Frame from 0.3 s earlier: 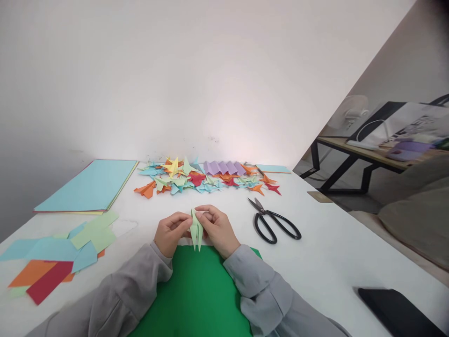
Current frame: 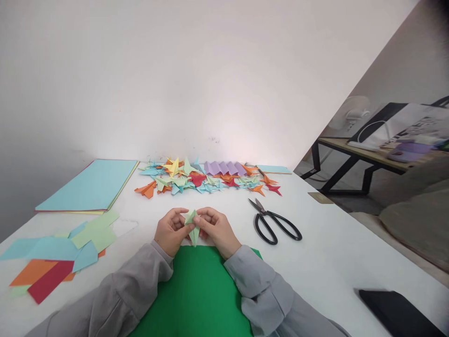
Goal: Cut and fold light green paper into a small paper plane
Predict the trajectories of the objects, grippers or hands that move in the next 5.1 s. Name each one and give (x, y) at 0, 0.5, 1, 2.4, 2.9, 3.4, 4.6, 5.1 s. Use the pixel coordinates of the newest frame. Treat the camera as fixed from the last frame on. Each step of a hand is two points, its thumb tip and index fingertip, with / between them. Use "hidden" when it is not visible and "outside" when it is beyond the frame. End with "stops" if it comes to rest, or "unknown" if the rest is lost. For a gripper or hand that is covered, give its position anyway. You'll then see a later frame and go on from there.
left hand: (196, 223)/(189, 212) (192, 221)/(187, 212) (194, 222)/(189, 217) (195, 220)/(195, 226) (201, 231)/(197, 225) (203, 236)/(196, 217) (193, 219)/(195, 217) (200, 229)/(194, 215)
right hand: (194, 217)/(195, 216) (192, 222)/(195, 214) (192, 222)/(201, 226) (192, 223)/(202, 233) (193, 220)/(202, 229) (192, 224)/(199, 228) (201, 209)/(203, 222) (202, 209)/(196, 223)

